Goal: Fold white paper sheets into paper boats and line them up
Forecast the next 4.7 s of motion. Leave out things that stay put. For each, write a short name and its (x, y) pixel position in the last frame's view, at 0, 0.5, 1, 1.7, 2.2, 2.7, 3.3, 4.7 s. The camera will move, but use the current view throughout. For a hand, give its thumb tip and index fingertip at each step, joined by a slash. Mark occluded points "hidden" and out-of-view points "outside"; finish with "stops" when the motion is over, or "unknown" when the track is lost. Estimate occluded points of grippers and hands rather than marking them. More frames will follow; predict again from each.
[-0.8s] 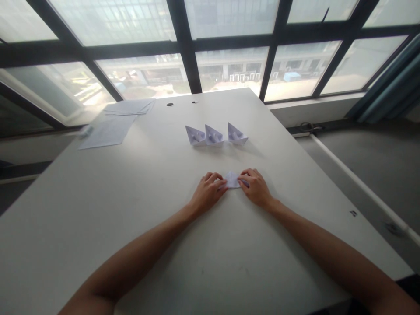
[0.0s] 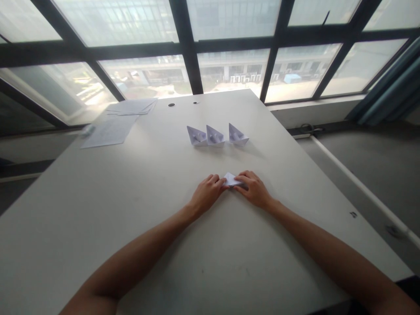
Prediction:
white folded paper boat: (232, 180) (235, 181) (232, 181) (234, 193) (227, 171) (222, 178) (235, 189) (253, 131)
left hand: (228, 188)/(227, 182) (226, 185)/(230, 175) (230, 185)/(227, 179) (232, 185)/(229, 195) (209, 167)/(213, 167) (222, 176)/(221, 166) (234, 189)/(236, 184) (227, 182)/(230, 181)
right hand: (235, 188)/(234, 180) (240, 185)/(238, 167) (240, 183)/(238, 175) (235, 185)/(241, 191) (248, 172)/(247, 172) (235, 189)/(238, 187) (239, 183)/(242, 182) (257, 132)/(260, 131)

